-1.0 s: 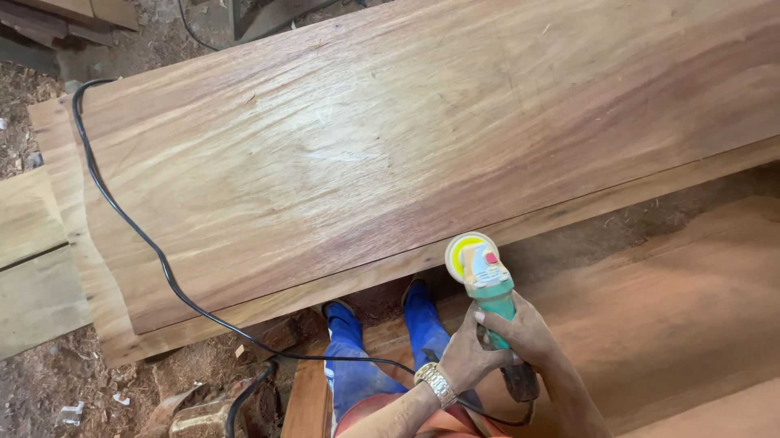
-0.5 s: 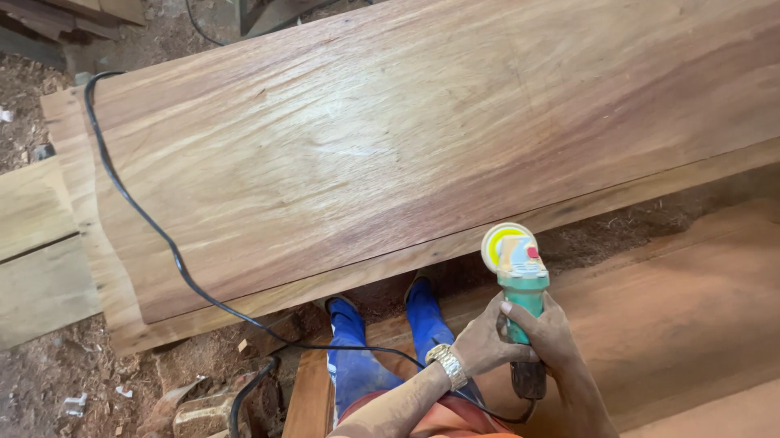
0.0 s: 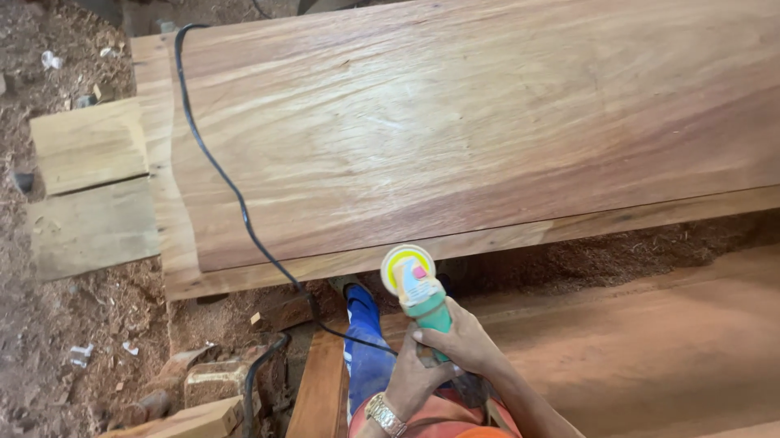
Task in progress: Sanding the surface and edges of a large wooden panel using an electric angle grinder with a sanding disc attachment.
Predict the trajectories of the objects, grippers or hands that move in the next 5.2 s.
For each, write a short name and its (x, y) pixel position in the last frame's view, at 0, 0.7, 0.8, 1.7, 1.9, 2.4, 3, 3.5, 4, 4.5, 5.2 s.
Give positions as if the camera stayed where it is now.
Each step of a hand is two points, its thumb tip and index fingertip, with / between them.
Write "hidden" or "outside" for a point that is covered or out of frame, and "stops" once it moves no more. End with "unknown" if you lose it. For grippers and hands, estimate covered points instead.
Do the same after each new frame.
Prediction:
green angle grinder with yellow sanding disc: (428, 307) (384, 312) (390, 310) (482, 296) (503, 292) (561, 281) (634, 279) (628, 261) (706, 232) (656, 279) (563, 286)
left hand: (461, 368)/(436, 318) (416, 364)/(395, 322) (420, 364)/(402, 324) (510, 355)/(487, 297) (535, 352)/(510, 294) (591, 343)/(564, 286) (654, 333)/(623, 273) (646, 324)/(615, 258) (760, 281)/(699, 225) (714, 331)/(656, 275) (614, 328)/(569, 287)
right hand: (421, 331)/(425, 304) (373, 334)/(382, 315) (378, 333)/(387, 314) (468, 315)/(471, 295) (491, 309)/(490, 290) (547, 300)/(546, 284) (613, 301)/(613, 291) (610, 280)/(609, 263) (694, 251)/(680, 225) (653, 298)/(638, 269) (565, 308)/(558, 284)

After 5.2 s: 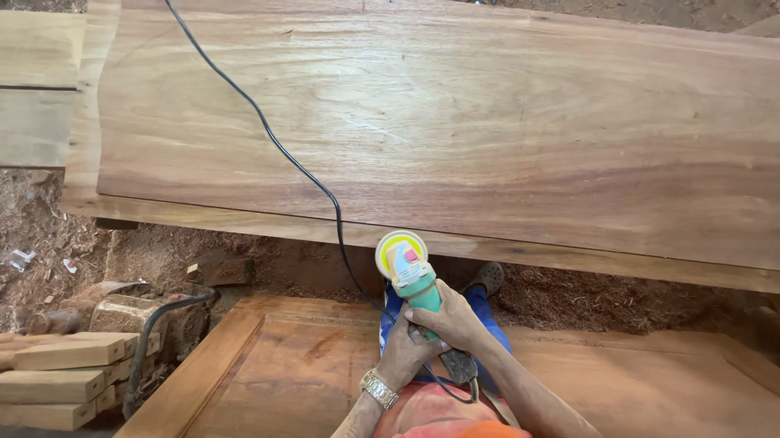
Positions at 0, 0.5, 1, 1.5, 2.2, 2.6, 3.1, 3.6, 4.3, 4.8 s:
green angle grinder with yellow sanding disc: (420, 292) (425, 290) (459, 296) (493, 300) (541, 305) (572, 311) (609, 316) (583, 317) (440, 294) (442, 291)
left hand: (448, 343)/(429, 296) (453, 341)/(434, 294) (482, 349)/(464, 298) (517, 357)/(496, 301) (569, 365)/(546, 306) (600, 371)/(578, 309) (630, 375)/(610, 316) (599, 382)/(584, 320) (464, 350)/(446, 299) (467, 346)/(449, 294)
right hand: (411, 312)/(421, 291) (415, 311)/(425, 289) (448, 316)/(455, 293) (481, 319)/(484, 295) (528, 322)/(529, 301) (557, 326)/(556, 308) (592, 328)/(590, 313) (565, 329)/(566, 314) (430, 315)/(441, 299) (432, 312)/(444, 295)

